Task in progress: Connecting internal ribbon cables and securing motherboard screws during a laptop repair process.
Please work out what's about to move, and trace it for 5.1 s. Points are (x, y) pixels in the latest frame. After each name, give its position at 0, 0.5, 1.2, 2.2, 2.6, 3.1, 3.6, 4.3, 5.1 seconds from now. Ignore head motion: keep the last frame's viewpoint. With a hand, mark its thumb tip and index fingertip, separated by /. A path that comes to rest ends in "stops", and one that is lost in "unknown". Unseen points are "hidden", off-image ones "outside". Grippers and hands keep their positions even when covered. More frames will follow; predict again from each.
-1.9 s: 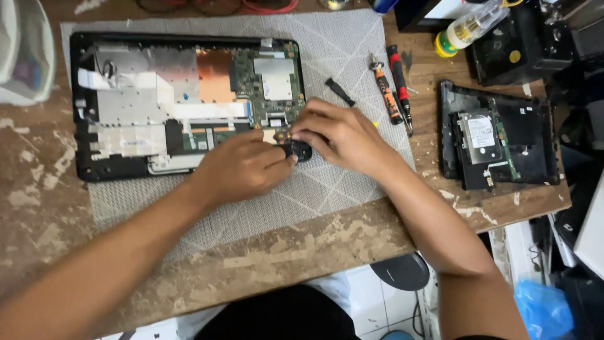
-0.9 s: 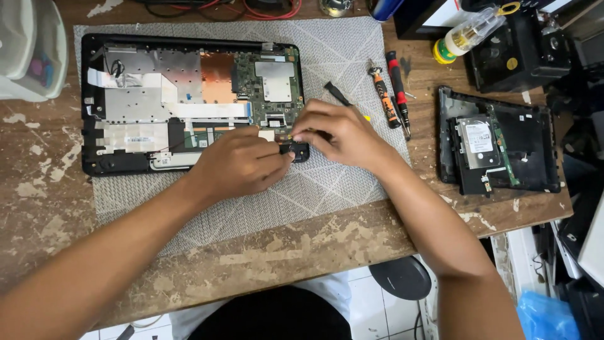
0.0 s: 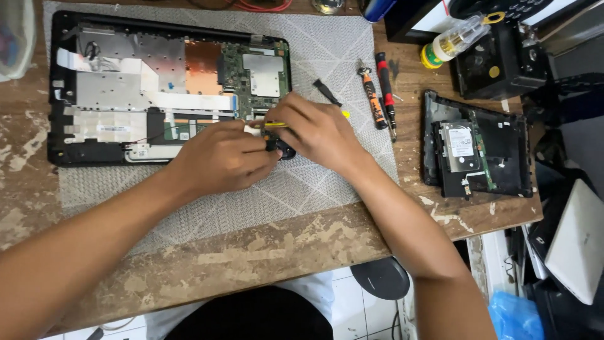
yellow tweezers: (283, 124) (313, 111) hidden (310, 139) (316, 131) (323, 121) hidden hidden (319, 125)
small piece of amber tape: (257, 124) (285, 104) (278, 139) (282, 153) (282, 163) (287, 122) (288, 116) (286, 122) (275, 126)
left hand: (269, 157)/(267, 164) (270, 156)/(263, 166) (268, 154)/(263, 167) (277, 157)/(282, 137) (276, 152)/(277, 149) (268, 143)/(274, 144) (270, 142)/(276, 142) (274, 145)/(272, 145) (272, 157)/(269, 160)
right hand: (276, 121)/(273, 119) (290, 111)/(291, 90) (292, 137)/(281, 138) (297, 149)/(286, 151) (295, 156)/(288, 158) (300, 122)/(295, 121) (301, 118)/(298, 118) (303, 121)/(295, 121) (289, 126)/(282, 125)

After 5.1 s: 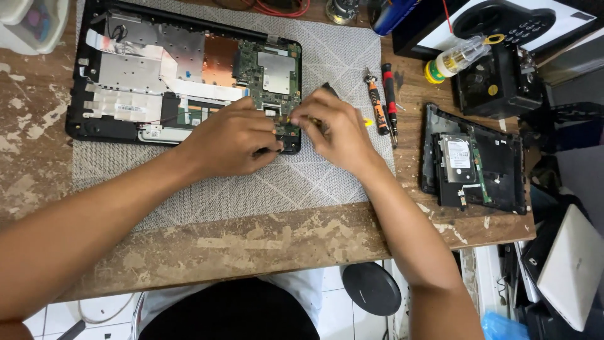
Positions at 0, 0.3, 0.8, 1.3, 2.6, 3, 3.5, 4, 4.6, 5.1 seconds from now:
yellow tweezers: (326, 123) (316, 125) (323, 106) (321, 110) (322, 112) (327, 121) (322, 117) (323, 117) (321, 135) (322, 136)
small piece of amber tape: (283, 120) (282, 131) (302, 96) (298, 98) (294, 104) (291, 122) (287, 116) (286, 116) (284, 131) (284, 135)
left hand: (278, 151)/(275, 153) (279, 151)/(274, 153) (261, 118)/(280, 107) (272, 117)/(275, 120) (267, 114)/(271, 116) (265, 114)/(269, 109) (264, 111)/(269, 107) (269, 129)/(277, 116) (286, 142)/(280, 127) (287, 144)/(283, 133)
right hand: (297, 121)/(290, 120) (294, 131)/(289, 129) (297, 111)/(299, 97) (298, 112)/(297, 107) (299, 113)/(296, 101) (308, 122)/(304, 119) (298, 116)/(297, 116) (296, 114)/(298, 114) (296, 131)/(295, 132) (296, 131)/(294, 133)

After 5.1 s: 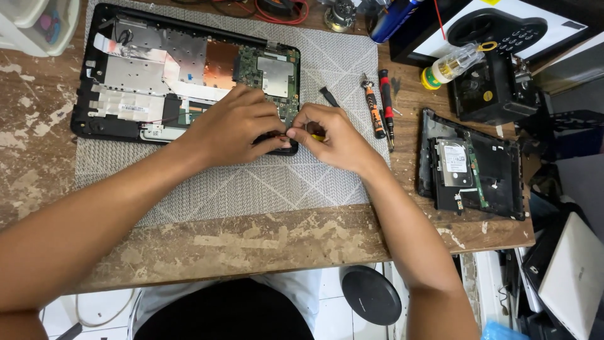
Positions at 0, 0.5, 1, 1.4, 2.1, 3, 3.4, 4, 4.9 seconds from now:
yellow tweezers: (319, 138) (320, 136) (320, 136) (320, 135) (325, 129) (324, 129) (320, 136) (317, 124) (317, 122)
small piece of amber tape: (282, 137) (283, 134) (282, 136) (282, 133) (287, 121) (286, 125) (282, 138) (280, 127) (279, 124)
left hand: (284, 146)/(281, 135) (287, 140)/(281, 132) (284, 144)/(282, 133) (282, 139)/(281, 130) (282, 137)/(275, 132) stops
right hand: (293, 133)/(292, 135) (293, 128)/(292, 129) (294, 131)/(292, 133) (293, 128)/(293, 130) (298, 117)/(299, 119) (298, 119)/(299, 123) (293, 131)/(293, 133) (291, 127)/(298, 125) (291, 123)/(298, 123)

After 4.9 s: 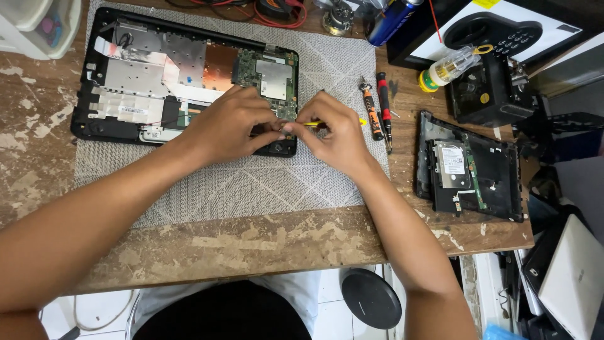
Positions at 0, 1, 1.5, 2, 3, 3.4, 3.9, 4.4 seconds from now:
small piece of amber tape: (277, 126) (278, 128) (278, 129) (278, 128) (278, 128) (284, 128) (279, 135) (278, 139)
right hand: (289, 124)/(296, 125) (285, 127)/(296, 129) (285, 130)/(294, 130) (285, 129)/(295, 130) (287, 128)/(296, 129) (292, 126)/(302, 129) (284, 135)/(295, 136) (286, 139)/(287, 139)

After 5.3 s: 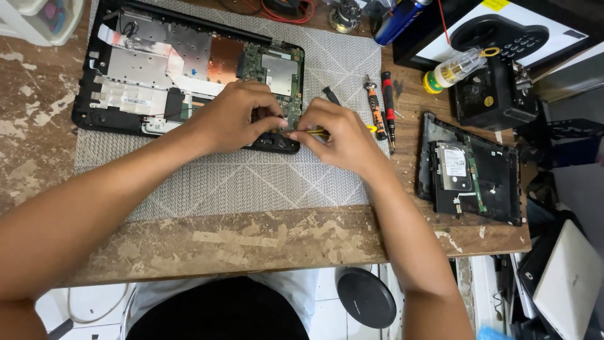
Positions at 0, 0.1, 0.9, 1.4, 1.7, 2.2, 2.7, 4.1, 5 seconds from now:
yellow tweezers: (320, 133) (319, 134) (326, 134) (321, 137) (321, 139) (319, 138) (322, 136) (319, 137) (330, 122)
small piece of amber tape: (284, 134) (283, 134) (289, 132) (285, 136) (284, 137) (286, 134) (287, 134) (286, 133) (294, 110)
left hand: (281, 123)/(281, 124) (282, 123)/(280, 123) (282, 122)/(280, 122) (283, 123)/(280, 123) (283, 124)/(281, 125) (289, 139)/(283, 138) (287, 139)/(282, 140) (289, 138)/(283, 138) (287, 132)/(284, 130)
right hand: (295, 134)/(297, 135) (293, 134)/(295, 133) (300, 133)/(300, 130) (295, 136)/(294, 134) (295, 136)/(294, 137) (293, 131)/(293, 131) (298, 130)/(298, 130) (296, 133)/(289, 132) (306, 112)/(307, 113)

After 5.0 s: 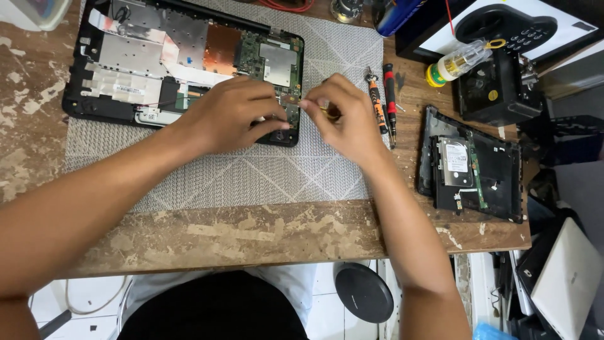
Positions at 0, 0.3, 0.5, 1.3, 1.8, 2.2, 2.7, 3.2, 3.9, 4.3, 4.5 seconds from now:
yellow tweezers: (329, 113) (312, 125) (313, 126) (317, 130) (320, 130) (318, 129) (321, 128) (321, 129) (323, 123) (322, 126) (322, 128)
small piece of amber tape: (293, 100) (277, 125) (277, 123) (279, 129) (284, 128) (280, 124) (284, 126) stops
left hand: (285, 123)/(281, 121) (281, 113)/(277, 111) (281, 112)/(277, 111) (283, 118)/(280, 109) (281, 112)/(277, 113) stops
right hand: (304, 103)/(305, 104) (290, 126)/(298, 126) (288, 123)/(296, 125) (289, 130)/(299, 137) (295, 128)/(301, 133) (291, 127)/(296, 131) (295, 126)/(301, 131) (295, 129)/(300, 132) (298, 123)/(304, 128) (297, 127)/(302, 131) (296, 129)/(303, 132)

